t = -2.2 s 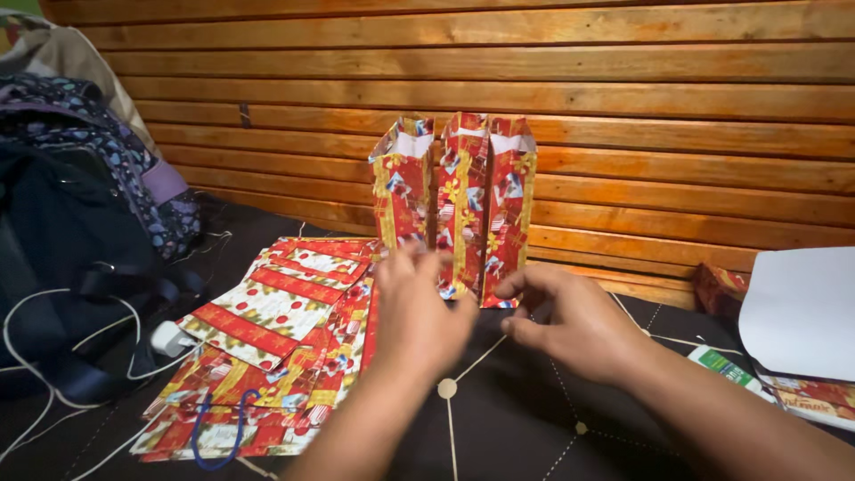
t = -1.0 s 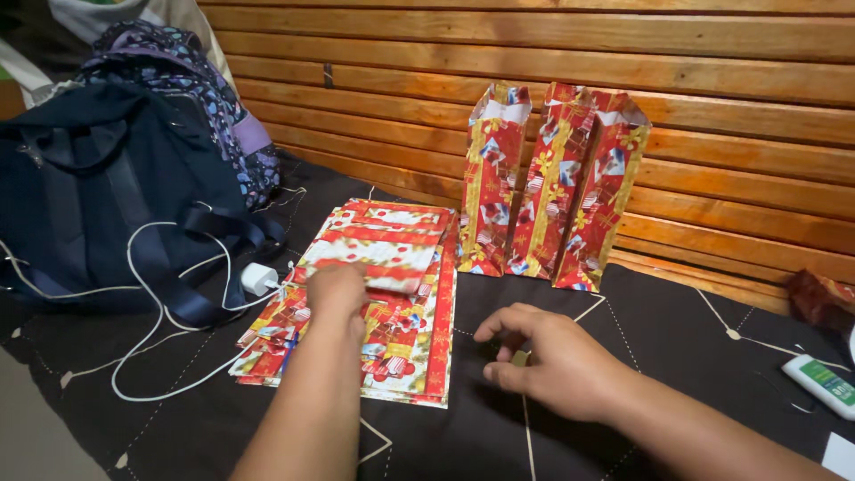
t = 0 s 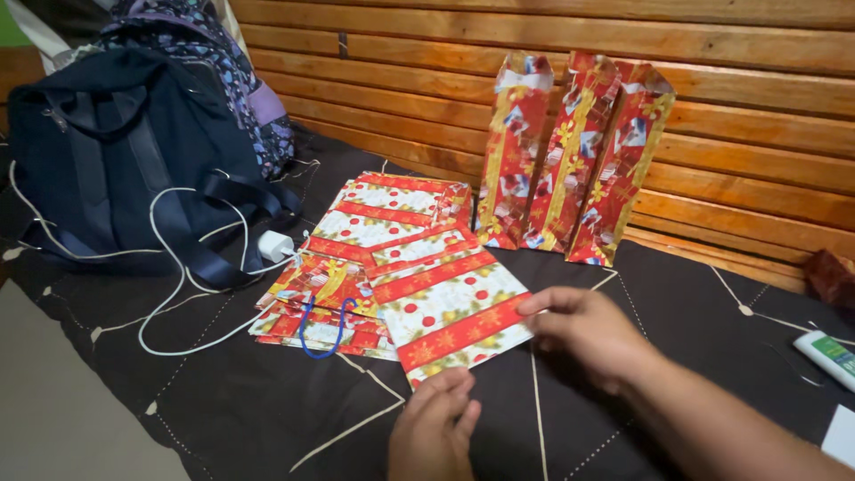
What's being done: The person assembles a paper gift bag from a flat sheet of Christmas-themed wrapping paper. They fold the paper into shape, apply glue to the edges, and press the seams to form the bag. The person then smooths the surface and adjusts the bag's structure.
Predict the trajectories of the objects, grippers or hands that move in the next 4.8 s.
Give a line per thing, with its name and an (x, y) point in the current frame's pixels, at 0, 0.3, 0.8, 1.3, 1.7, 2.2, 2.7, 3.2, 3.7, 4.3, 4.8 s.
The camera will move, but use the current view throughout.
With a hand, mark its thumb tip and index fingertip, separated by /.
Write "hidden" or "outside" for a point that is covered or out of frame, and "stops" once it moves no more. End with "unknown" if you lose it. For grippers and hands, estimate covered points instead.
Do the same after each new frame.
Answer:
flat white gift bag with red stripes: (448, 305) (500, 346) (564, 388) (479, 332) (372, 178) (380, 212) (386, 207) (383, 224) (368, 238) (359, 241) (359, 241)
open red and gold gift bag: (513, 154) (513, 154) (513, 154) (513, 154) (513, 154) (513, 154) (513, 154) (513, 154) (513, 154) (513, 154) (537, 147)
left hand: (455, 397)/(460, 375) (444, 404)/(442, 376) (518, 434)/(503, 380) (419, 369)/(397, 289) (304, 186)/(276, 145) (309, 238)/(309, 225) (317, 242)/(304, 238) (302, 240)/(308, 247) (349, 197)/(355, 198) (477, 160)/(468, 134) (541, 113)/(541, 100)
right hand: (530, 322)/(524, 318) (596, 345)/(590, 344) (663, 404)/(639, 365) (577, 345)/(537, 292) (428, 218)/(431, 168) (430, 249)/(440, 226) (451, 249)/(446, 236) (438, 258)/(446, 234) (416, 267)/(416, 248) (672, 135)/(688, 116) (601, 145)/(605, 119)

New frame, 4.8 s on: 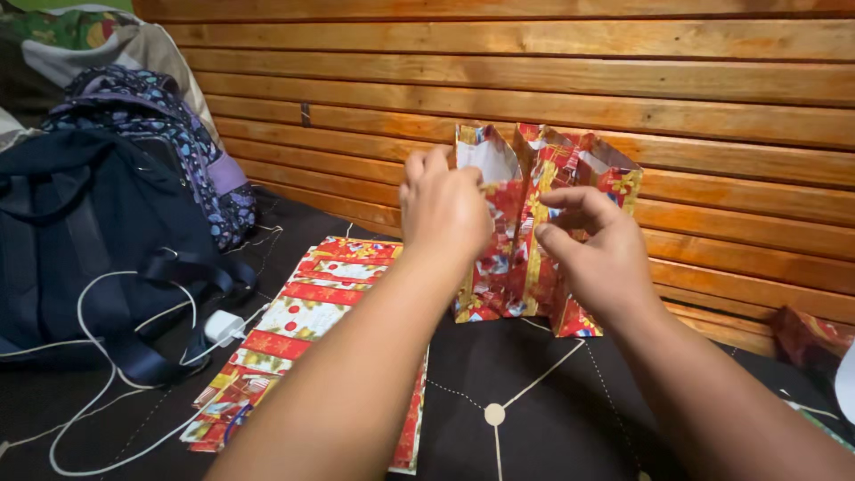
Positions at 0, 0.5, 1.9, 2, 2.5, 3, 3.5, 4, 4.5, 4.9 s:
open red and gold gift bag: (486, 224) (492, 224) (400, 324) (401, 324) (406, 330) (451, 226) (471, 213) (459, 212) (446, 217) (446, 217)
left hand: (481, 199)/(480, 187) (511, 312)/(498, 299) (300, 290)/(275, 267) (304, 297)/(274, 271) (335, 220)/(251, 176) (392, 223)/(341, 191) (466, 261)/(421, 242) (463, 243)/(408, 214) (672, 283)/(645, 238) (847, 366)/(771, 306)
right hand: (541, 231)/(544, 204) (527, 264)/(525, 223) (357, 354)/(360, 290) (358, 356)/(361, 291) (386, 332)/(385, 267) (444, 175)/(473, 163) (463, 157)/(484, 155) (477, 207)/(505, 154) (691, 310)/(720, 254) outside

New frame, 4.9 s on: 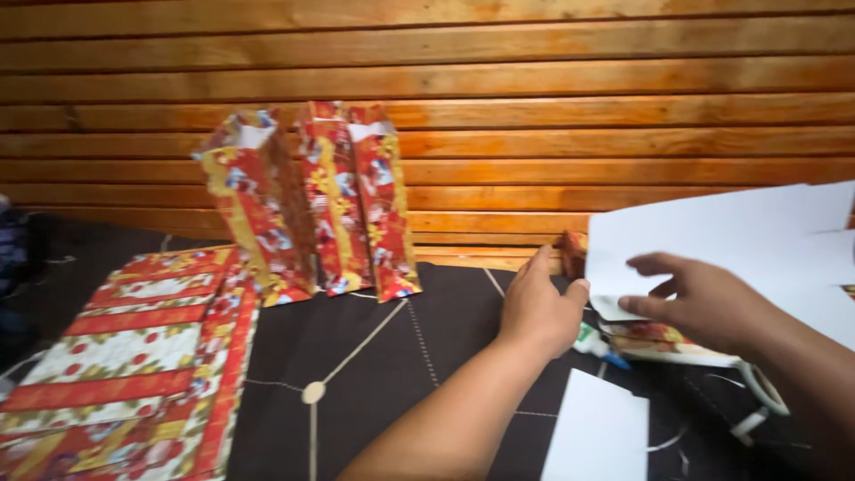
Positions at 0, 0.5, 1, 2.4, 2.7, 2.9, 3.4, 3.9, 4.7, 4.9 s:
large white and black cardboard sheet: (721, 254) (720, 270) outside outside stops
red and gold wrapping paper sheet: hidden (591, 260) (591, 260) (723, 280) (723, 285) (723, 282) (707, 228) (738, 196) (747, 206) (736, 208)
left hand: (586, 282)/(541, 242) (640, 291)/(625, 278) (844, 428)/outside (601, 308)/(602, 303) (608, 304)/(607, 304) (618, 295)/(618, 287) (600, 263)/(589, 250) (600, 220)/(566, 156) (637, 64)/(639, 61) (655, 42)/(662, 41)
right hand: (616, 304)/(635, 265) (689, 294)/(708, 238) (748, 320)/(749, 261) (727, 346)/(696, 328) (666, 328)/(669, 312) (662, 322)/(665, 305) (746, 189)/(755, 178) (812, 131)/(819, 115) (717, 319)/(722, 265) (693, 349)/(699, 332)

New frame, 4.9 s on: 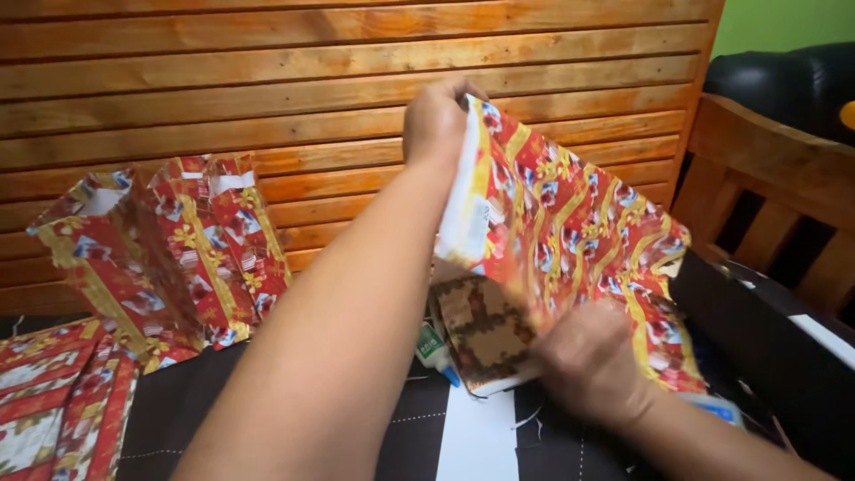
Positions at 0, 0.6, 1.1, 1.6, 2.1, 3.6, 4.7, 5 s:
red and gold wrapping paper sheet: (568, 227) (579, 230) (496, 171) (407, 190) (262, 352) (387, 354) (172, 375) (172, 474)
small white glue bottle with green label: (434, 350) (434, 350) (434, 350) (434, 350) hidden (669, 401) (632, 440) (632, 440)
small white card piece: (478, 434) (478, 434) (478, 434) (478, 434) (478, 434) (620, 455) outside outside
left hand: (473, 105)/(480, 104) (435, 115)/(449, 111) (346, 90)/(333, 86) (199, 124)/(208, 128) outside (255, 298)/(263, 296) (85, 338)/(101, 329) outside
right hand: (537, 348)/(533, 333) (470, 341)/(453, 316) (519, 316)/(489, 271) (498, 278)/(518, 239) (416, 405)/(402, 351) (552, 434)/(559, 369) outside/(325, 388) outside/(317, 411)

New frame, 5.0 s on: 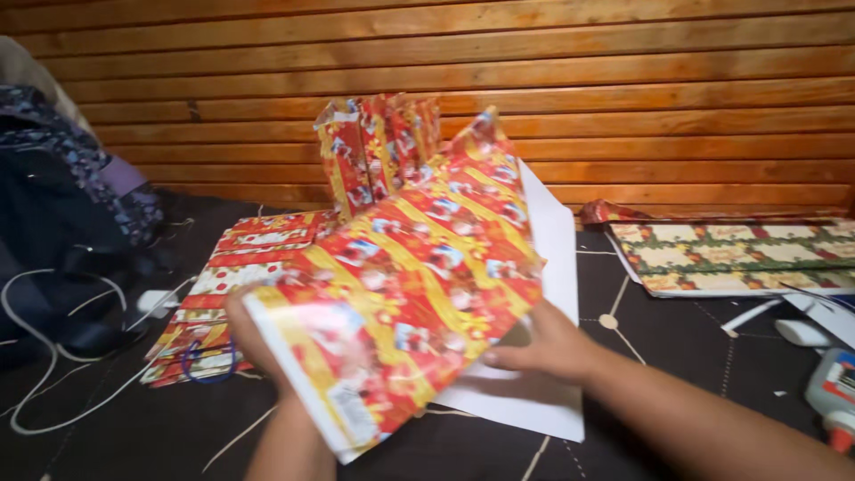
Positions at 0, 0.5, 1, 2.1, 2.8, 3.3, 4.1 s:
red and gold wrapping paper sheet: (414, 287) (496, 316) (508, 298) stops
left hand: (291, 279)/(296, 272) (371, 408)/(379, 380) (421, 278)/(389, 244) (429, 276)/(392, 259) stops
right hand: (489, 363)/(486, 289) (606, 253)/(595, 264) (592, 279)/(600, 273) (575, 276)/(575, 287) (573, 275)/(579, 301) (571, 284)/(582, 310) (591, 274)/(589, 288)

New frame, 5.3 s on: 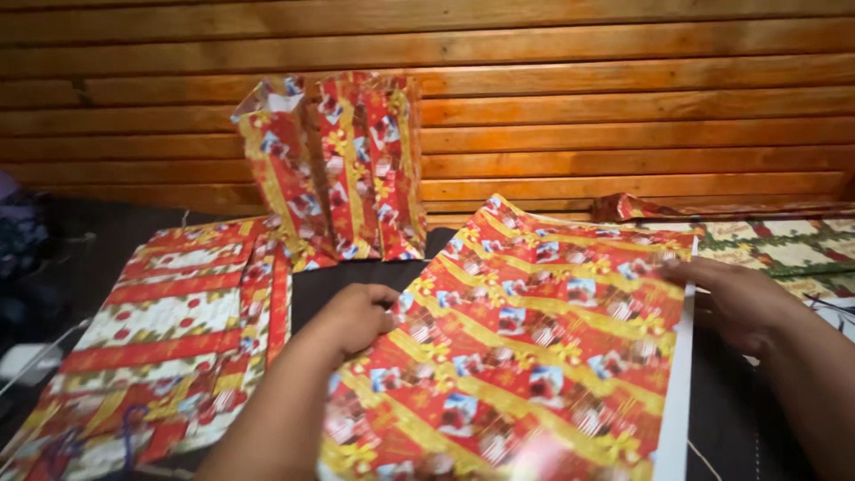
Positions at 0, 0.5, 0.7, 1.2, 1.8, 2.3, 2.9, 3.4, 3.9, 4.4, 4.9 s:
red and gold wrapping paper sheet: (521, 347) (530, 350) (553, 357) (544, 363) (514, 377) (550, 366) (528, 381) (530, 373) (535, 374) (529, 377) (536, 337)
left hand: (392, 325)/(402, 309) (396, 306)/(414, 297) (411, 300)/(428, 288) (419, 284)/(441, 264) (332, 434)/(307, 380) (346, 410)/(336, 348) (339, 402)/(312, 359) (324, 452)/(299, 404) outside/(340, 468) outside/(312, 450) (354, 403)/(346, 399)
right hand: (672, 271)/(658, 277) (704, 286)/(704, 297) (707, 326)/(710, 321) (719, 371)/(739, 352) (750, 433)/(742, 385) (789, 443)/(800, 396) (799, 423)/(803, 395) outside/(777, 412) (813, 455)/(795, 444) outside/(751, 446) (755, 421)/(745, 415)

